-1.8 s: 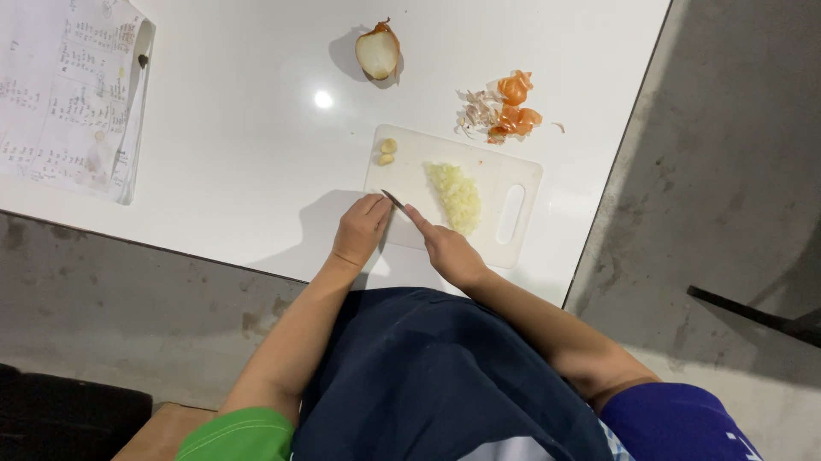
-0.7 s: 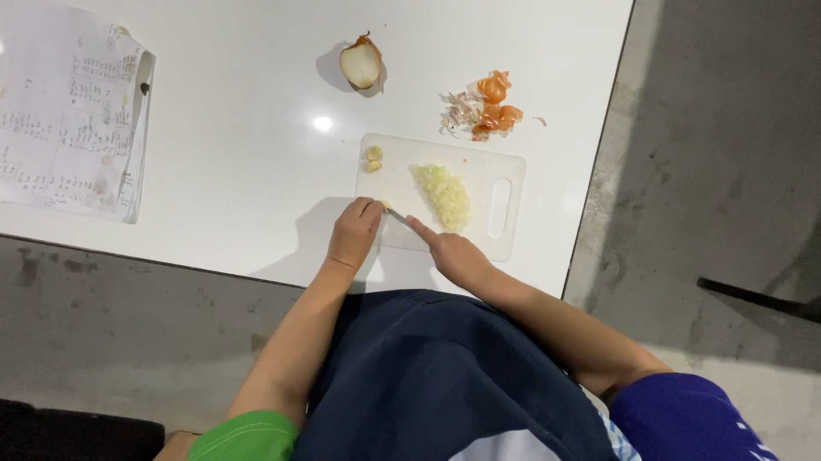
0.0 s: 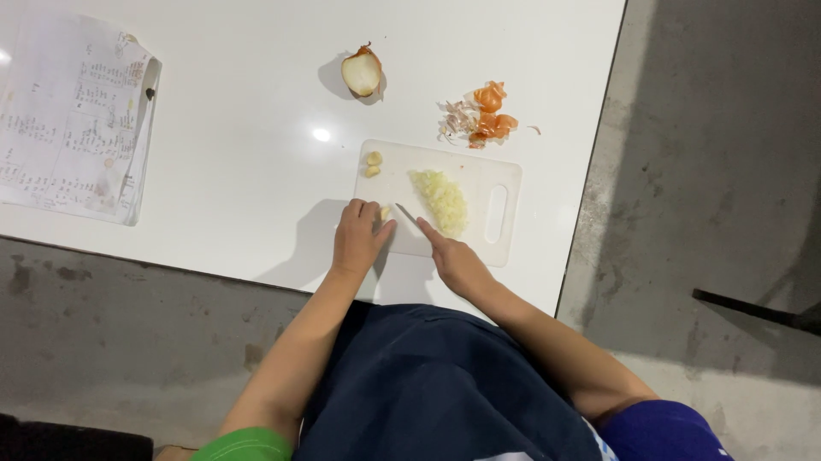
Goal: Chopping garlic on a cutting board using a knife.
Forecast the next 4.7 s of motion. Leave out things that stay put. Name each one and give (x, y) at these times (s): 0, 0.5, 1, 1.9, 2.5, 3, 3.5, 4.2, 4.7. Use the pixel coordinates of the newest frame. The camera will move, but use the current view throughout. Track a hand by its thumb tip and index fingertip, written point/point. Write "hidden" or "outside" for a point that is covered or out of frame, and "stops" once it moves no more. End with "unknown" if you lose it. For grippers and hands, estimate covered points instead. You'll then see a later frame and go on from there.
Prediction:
small kitchen knife: (412, 218) (400, 217) (401, 220) (394, 215) (394, 218) (395, 215) (393, 217) (399, 219) (400, 222)
right hand: (435, 247)/(421, 217) (423, 249)/(403, 215) (426, 249)/(406, 215) (421, 247)/(400, 212) (421, 248)/(401, 214) stops

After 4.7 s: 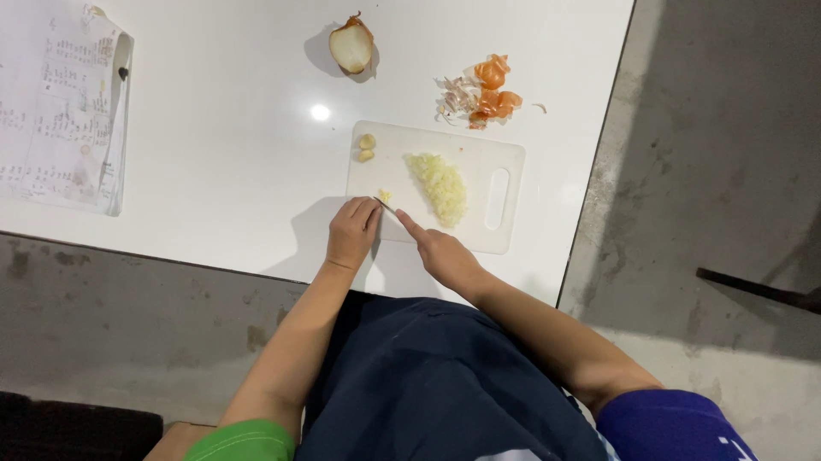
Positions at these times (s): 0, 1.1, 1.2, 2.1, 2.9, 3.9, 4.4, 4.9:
left hand: (376, 208)/(375, 205) (377, 210)/(375, 206) (376, 209)/(374, 205) (375, 209)/(373, 205) (372, 208)/(370, 203) (370, 207)/(368, 205) (370, 206)/(368, 205) (358, 199)/(363, 193)

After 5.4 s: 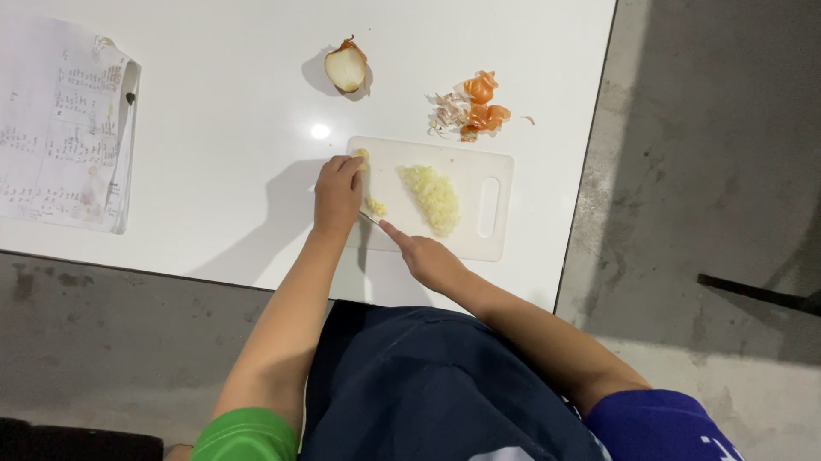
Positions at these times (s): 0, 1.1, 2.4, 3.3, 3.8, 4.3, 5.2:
small kitchen knife: (377, 222) (383, 222) (384, 223) (378, 223) (383, 225) (383, 226) (394, 234)
peeled garlic clove: (362, 166) (365, 214) (367, 216) (367, 219) (366, 218) (358, 201) (354, 201)
left hand: (355, 173)/(360, 161) (363, 223)/(364, 215) (368, 221)/(367, 218) (367, 224)/(366, 221) (366, 228)/(365, 220) (356, 206)/(356, 199) (371, 218)/(371, 216)
right hand: (410, 250)/(386, 217) (408, 248)/(390, 218) (412, 252)/(391, 220) (409, 253)/(386, 219) (405, 248)/(387, 221) (409, 249)/(391, 227) (420, 255)/(403, 238)

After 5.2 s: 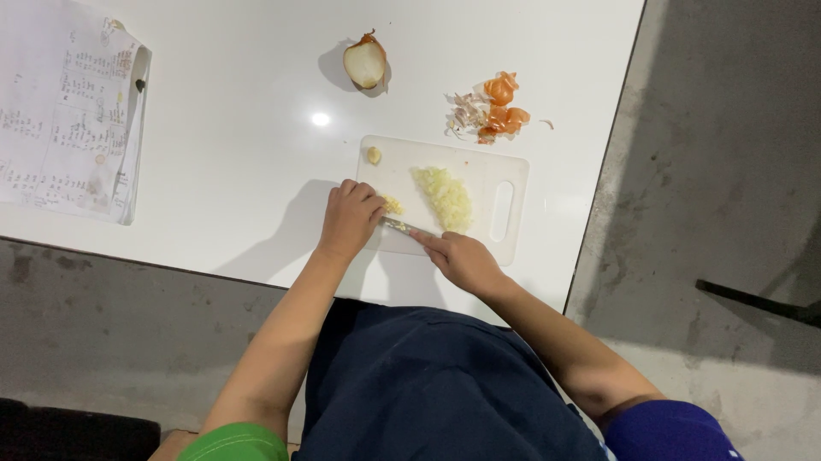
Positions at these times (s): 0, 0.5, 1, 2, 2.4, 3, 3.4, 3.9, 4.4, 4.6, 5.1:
right hand: (429, 251)/(412, 232) (430, 247)/(415, 218) (428, 251)/(412, 219) stops

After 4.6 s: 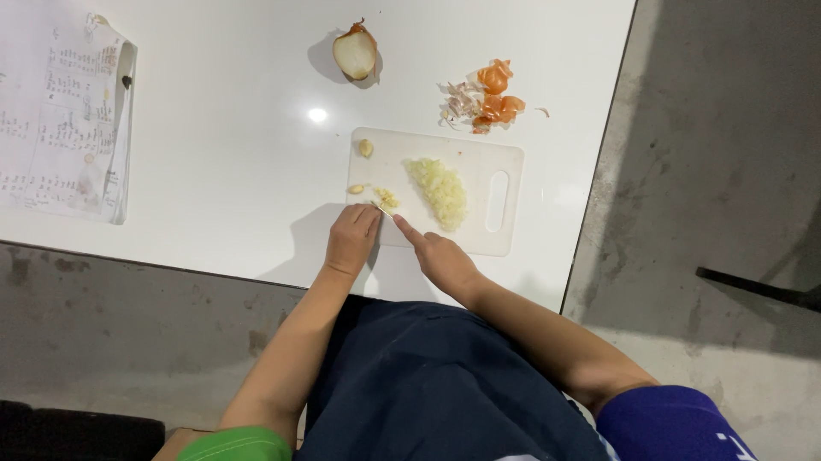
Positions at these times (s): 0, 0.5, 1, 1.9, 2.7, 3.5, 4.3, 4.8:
left hand: (376, 215)/(377, 213) (375, 215)/(376, 211) (375, 214)/(376, 210) (374, 214)/(374, 211) (374, 209)/(367, 199) (357, 200)/(354, 191) (353, 188)/(354, 181) (359, 201)/(359, 200)

